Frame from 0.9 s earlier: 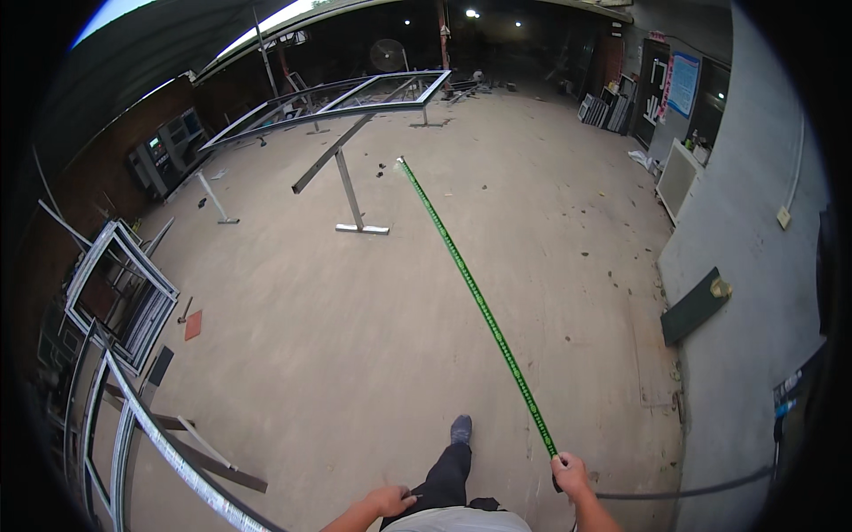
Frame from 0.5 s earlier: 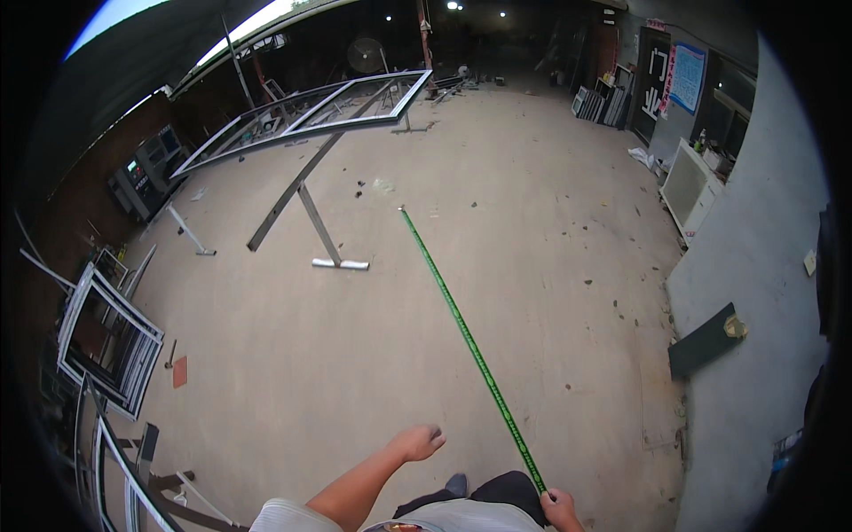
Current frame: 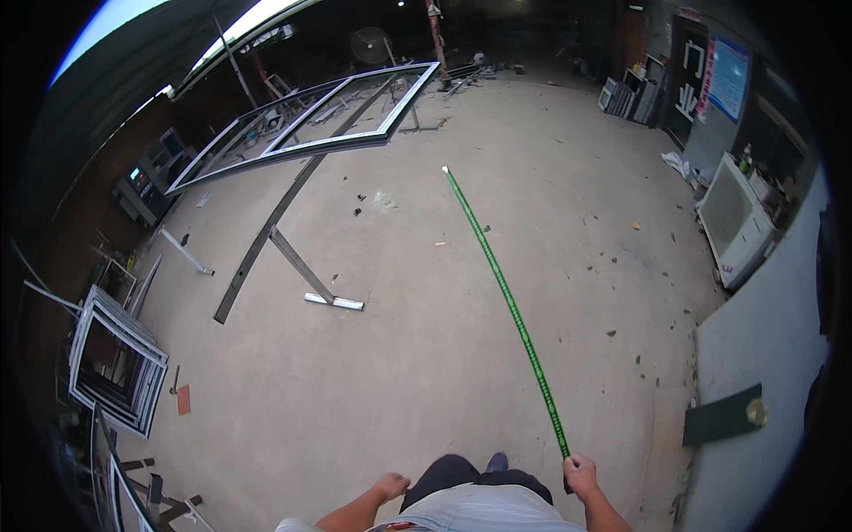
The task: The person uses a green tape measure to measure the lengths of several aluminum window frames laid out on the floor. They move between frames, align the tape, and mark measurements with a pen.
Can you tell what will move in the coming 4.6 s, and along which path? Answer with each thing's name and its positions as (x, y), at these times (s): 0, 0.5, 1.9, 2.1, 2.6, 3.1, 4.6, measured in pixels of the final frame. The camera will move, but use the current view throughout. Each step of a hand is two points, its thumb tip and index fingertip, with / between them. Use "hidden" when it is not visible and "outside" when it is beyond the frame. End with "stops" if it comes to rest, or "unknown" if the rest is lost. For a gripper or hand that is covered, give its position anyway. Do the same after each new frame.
green tape measure: (519, 319) (480, 221) (377, 156) (364, 142) (351, 149) (340, 151) (361, 147)
left hand: (409, 481)/(403, 488) (420, 361)/(420, 373) (361, 137)/(359, 135) (356, 137)/(356, 132) (345, 150)/(348, 147) (334, 153)/(335, 153) (325, 152)/(326, 155)
right hand: (566, 462)/(567, 469) (553, 332)/(555, 339) (444, 150)/(447, 153) (430, 146)/(433, 147) (417, 141)/(419, 142) (404, 141)/(407, 141) (398, 140)/(402, 143)

